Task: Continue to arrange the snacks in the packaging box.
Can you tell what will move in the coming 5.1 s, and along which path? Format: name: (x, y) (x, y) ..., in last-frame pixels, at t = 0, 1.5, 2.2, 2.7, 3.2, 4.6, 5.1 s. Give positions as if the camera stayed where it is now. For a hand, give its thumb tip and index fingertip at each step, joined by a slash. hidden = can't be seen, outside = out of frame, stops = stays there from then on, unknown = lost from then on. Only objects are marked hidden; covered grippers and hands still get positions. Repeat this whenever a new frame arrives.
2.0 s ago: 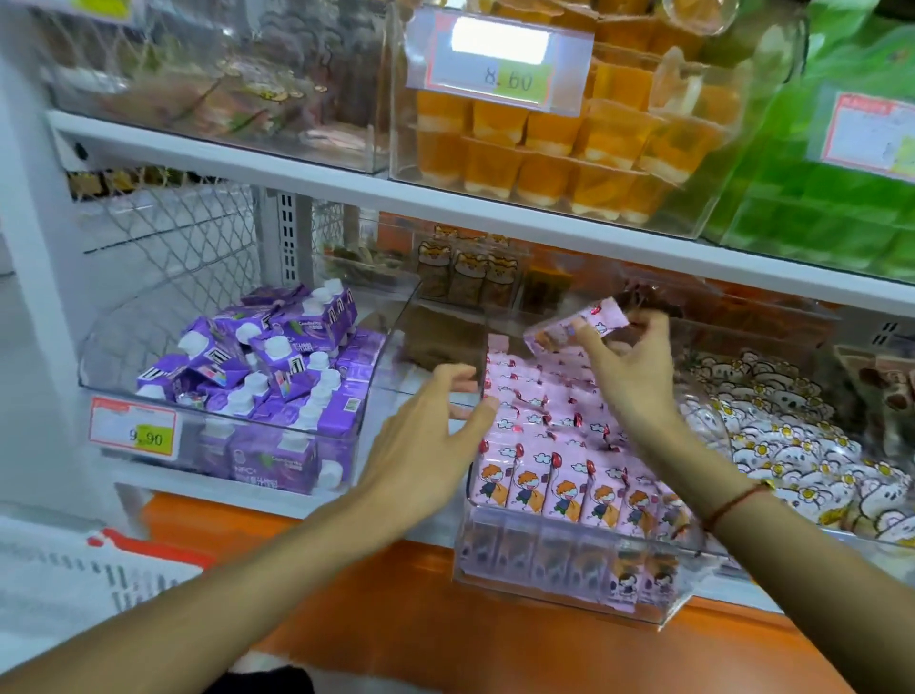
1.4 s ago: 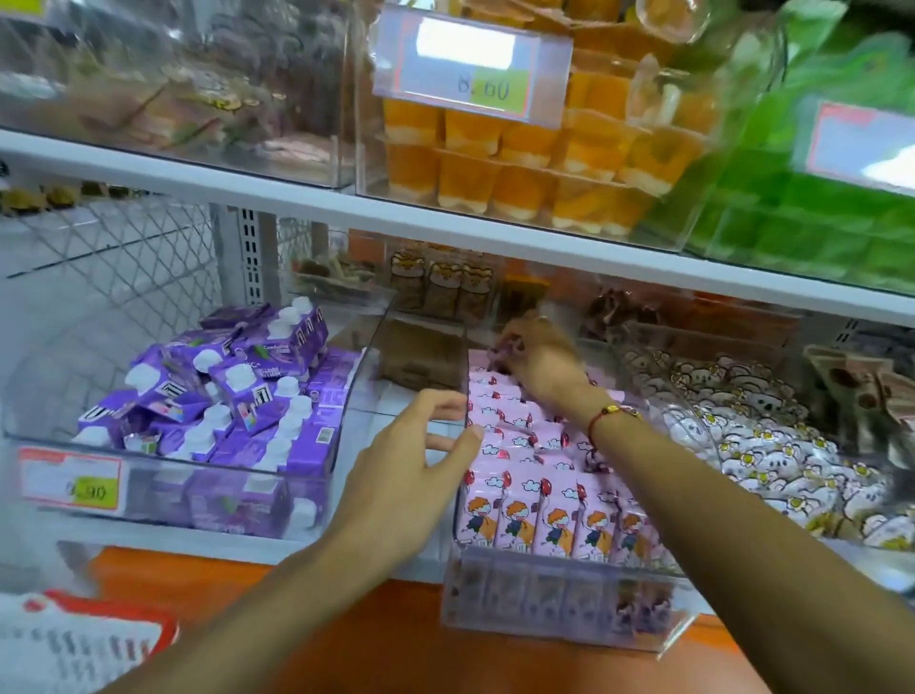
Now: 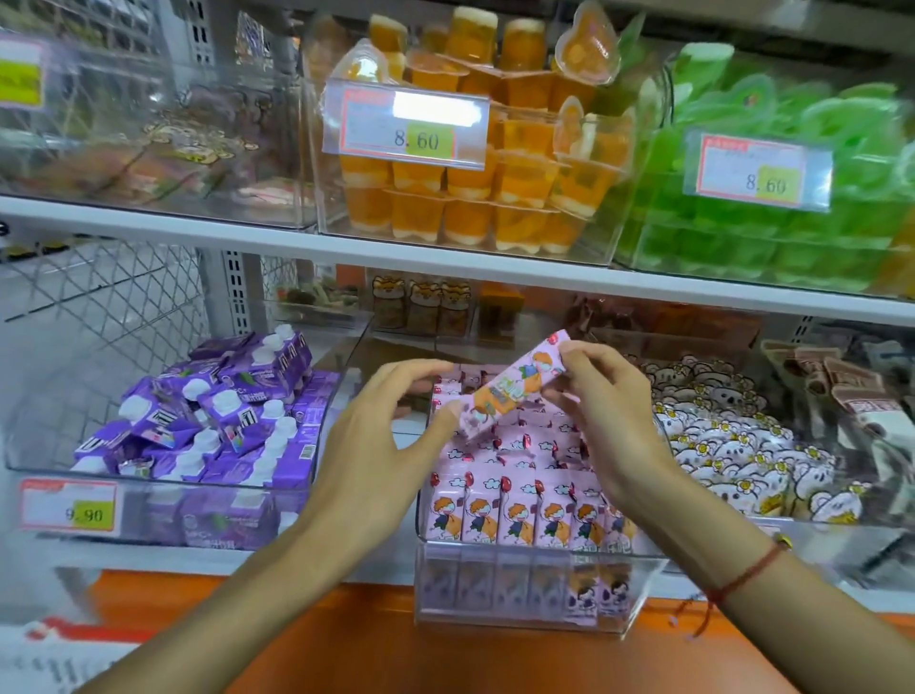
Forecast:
pink cartoon snack packet: (513, 384) (522, 407) (509, 426) (523, 441) (510, 430) (473, 367) hidden
left hand: (456, 405)/(455, 365) (506, 438)/(514, 390) (499, 434)/(510, 391) (515, 425)/(519, 405) (509, 412)/(512, 408) (428, 429)/(435, 407) (431, 429)/(432, 404)
right hand: (561, 354)/(549, 351) (533, 405)/(533, 372) (517, 443)/(517, 408) (541, 414)/(535, 399) (534, 406)/(533, 381) (469, 383)/(466, 341) (473, 370)/(470, 365)

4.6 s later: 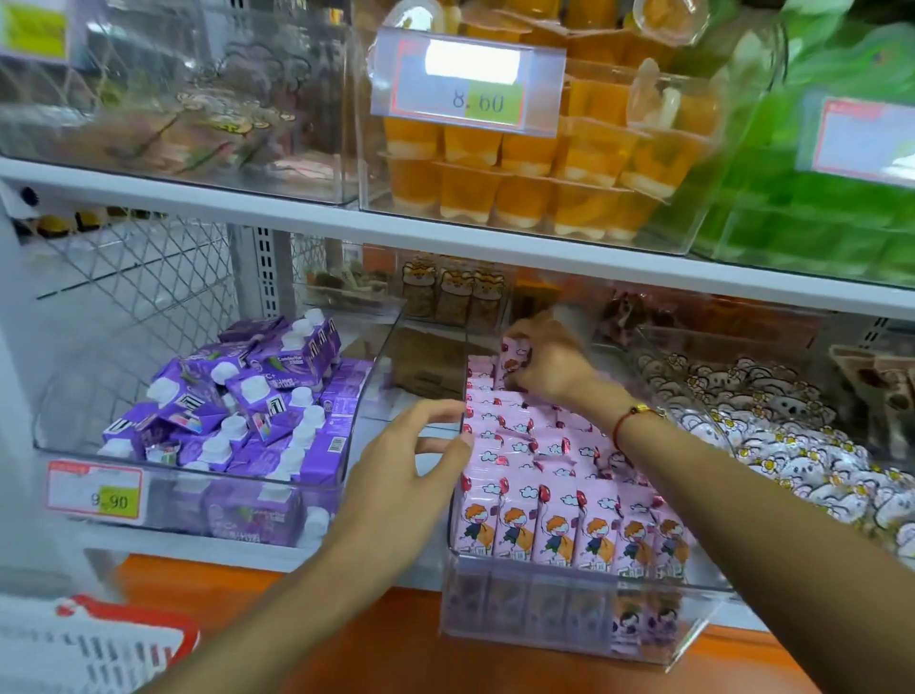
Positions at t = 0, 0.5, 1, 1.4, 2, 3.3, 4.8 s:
pink cartoon snack packet: hidden hidden (516, 375) (581, 436) (569, 447) (590, 416) (581, 415)
left hand: (471, 431)/(478, 407) (474, 431)/(475, 403) (480, 444)/(474, 414) (570, 453)/(546, 378) (623, 498)/(586, 429) (588, 472)/(588, 419) (589, 453)/(577, 413)
right hand: (507, 379)/(504, 334) (513, 365)/(508, 360) (528, 332)/(525, 344) (633, 392)/(617, 398) (637, 400)/(617, 401) (598, 469)/(594, 403) (577, 464)/(584, 406)

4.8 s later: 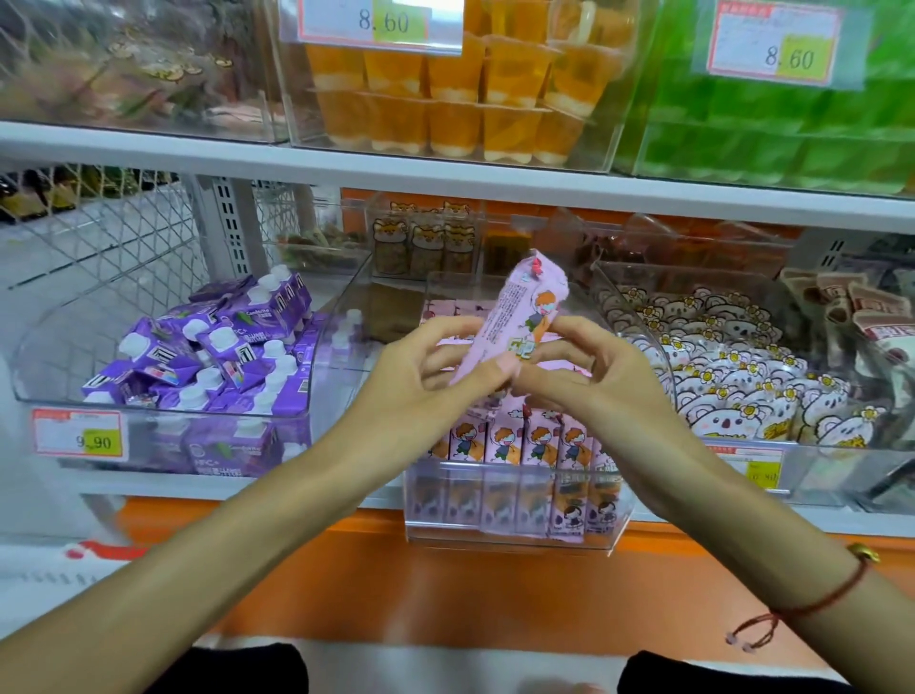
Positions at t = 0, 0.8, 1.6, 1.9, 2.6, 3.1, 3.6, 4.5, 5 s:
pink cartoon snack packet: (509, 326) (526, 284) hidden hidden hidden hidden hidden hidden hidden
pink cartoon snack packet: hidden hidden hidden hidden (515, 290) (514, 366) (513, 340) (509, 330) (510, 350)
left hand: (510, 354)/(506, 325) (415, 359)/(412, 312) (417, 385)/(425, 338) (427, 387)/(420, 338) (424, 356)/(413, 325) (518, 385)/(519, 346) (536, 385)/(510, 336) (506, 365)/(490, 326) (484, 370)/(504, 312)
right hand: (505, 369)/(520, 324) (523, 284)/(559, 269) (468, 336)/(463, 317) (464, 314)/(459, 310) (565, 240)/(560, 248) (564, 320)/(551, 333) (524, 334)/(516, 330) (538, 332)/(523, 301) (532, 369)/(534, 332)

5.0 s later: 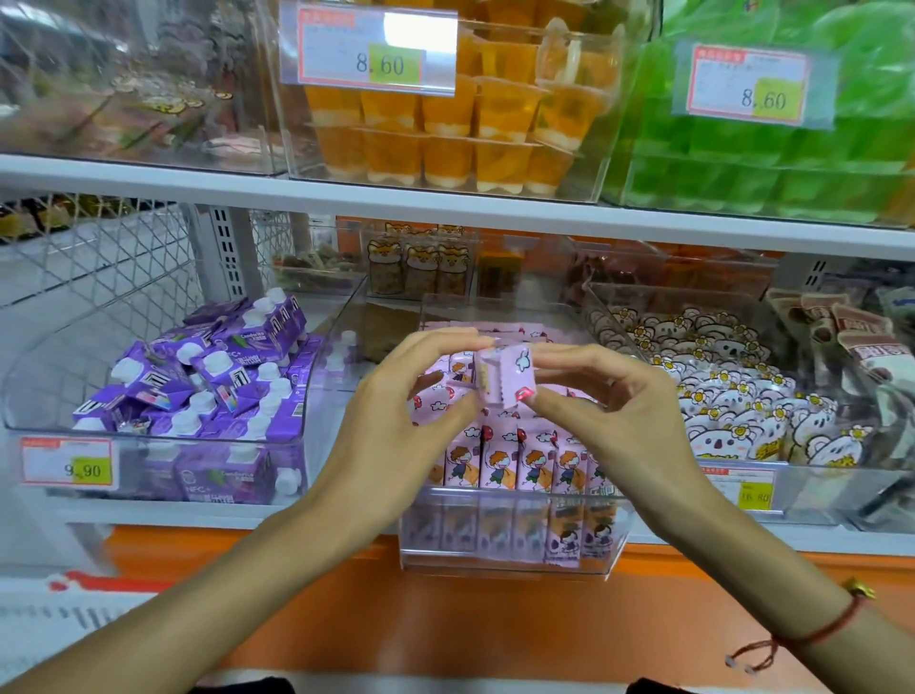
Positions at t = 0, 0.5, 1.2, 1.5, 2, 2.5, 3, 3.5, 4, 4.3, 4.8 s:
pink cartoon snack packet: (503, 376) (511, 370) (502, 386) (515, 367) (542, 330) (470, 353) (468, 385) hidden hidden hidden hidden
left hand: (478, 395)/(497, 339) (499, 376)/(514, 347) (497, 380)/(506, 362) (499, 392)/(511, 342) (428, 382)/(428, 329) (421, 411)/(411, 361) (423, 407)/(416, 361) (418, 405)/(416, 362) (510, 394)/(487, 348) (516, 386)/(514, 367) (518, 406)/(519, 367)
right hand: (525, 396)/(526, 359) (527, 380)/(522, 351) (510, 389)/(514, 359) (520, 397)/(532, 333) (539, 330)/(591, 296) (469, 358)/(461, 322) (456, 367)/(457, 370) (454, 363)/(463, 368) (569, 328)/(561, 341) (557, 336)/(532, 341) (529, 357)/(513, 346)

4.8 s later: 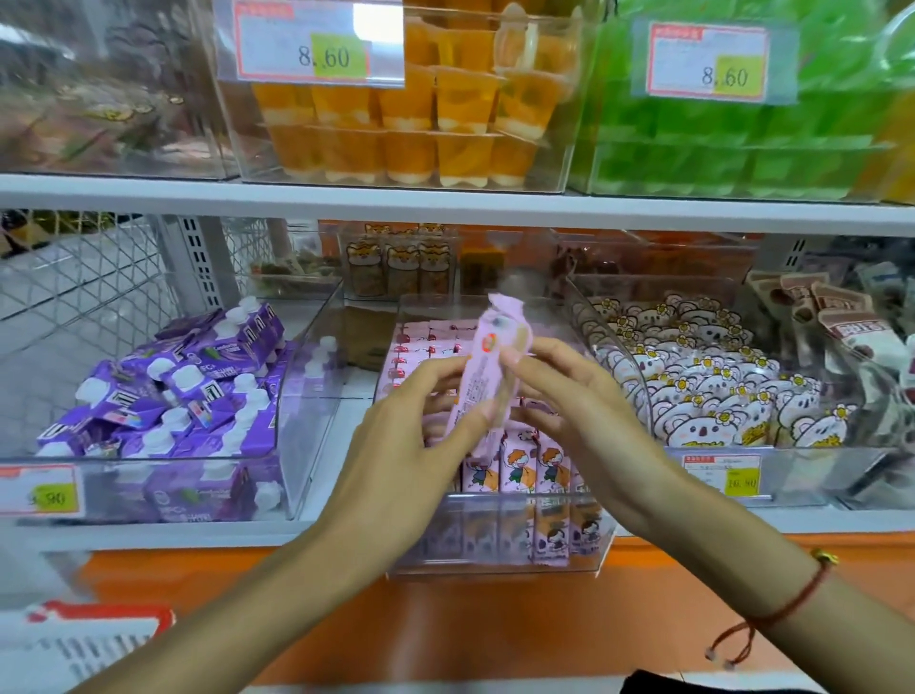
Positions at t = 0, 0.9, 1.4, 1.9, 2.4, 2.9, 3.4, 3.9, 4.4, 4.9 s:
pink cartoon snack packet: (488, 375) (486, 376) (478, 366) (443, 345) (382, 321) (424, 351) (444, 386) hidden hidden hidden
left hand: (493, 406)/(493, 365) (502, 415)/(497, 357) (465, 411)/(472, 348) (445, 360)/(436, 326) (380, 321)/(361, 292) (430, 341)/(427, 308) (456, 379)/(452, 364) (460, 393)/(455, 385) (443, 306)/(438, 310) (415, 303)/(415, 310)
right hand: (502, 355)/(486, 345) (482, 378)/(494, 347) (481, 399)/(474, 336) (469, 394)/(469, 350) (483, 355)/(475, 325) (440, 416)/(444, 392) (443, 420)/(442, 386) (470, 427)/(468, 382) (470, 426)/(468, 382) (464, 360)/(444, 321)

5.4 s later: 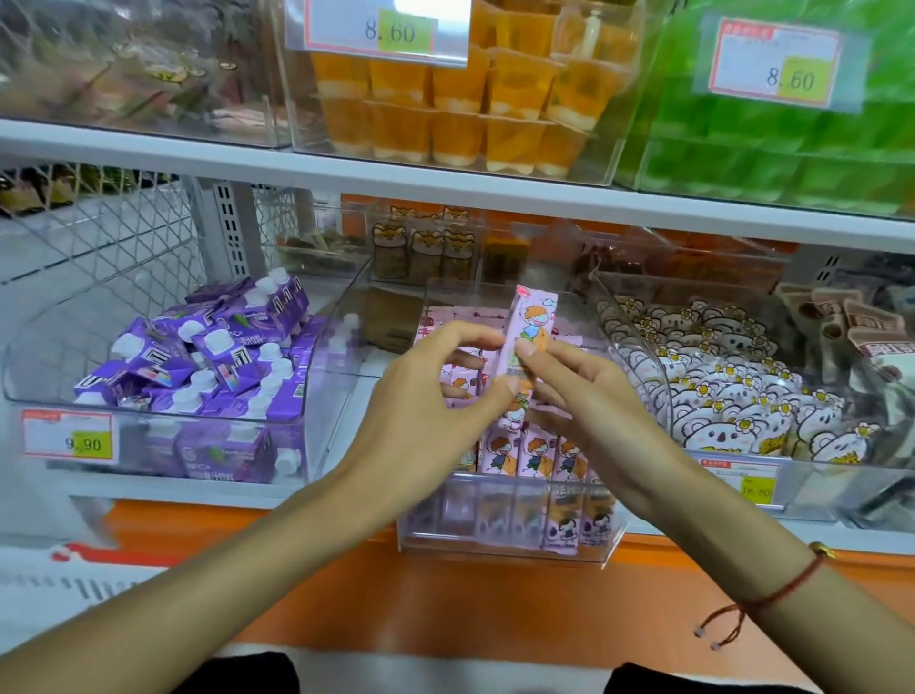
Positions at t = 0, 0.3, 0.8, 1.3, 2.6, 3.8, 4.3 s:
pink cartoon snack packet: (520, 355) (511, 357) (496, 359) (510, 368) (483, 334) (426, 325) (414, 317)
left hand: (520, 374)/(516, 340) (526, 382)/(510, 336) (514, 375)/(499, 317) (511, 352)/(507, 344) (472, 322)/(465, 284) (433, 324)/(423, 283) (418, 317)/(403, 277)
right hand: (516, 345)/(497, 344) (507, 359)/(501, 353) (502, 361)/(516, 339) (523, 340)/(512, 337) (532, 344)/(511, 327) (454, 414)/(464, 413) (441, 407)/(468, 393)

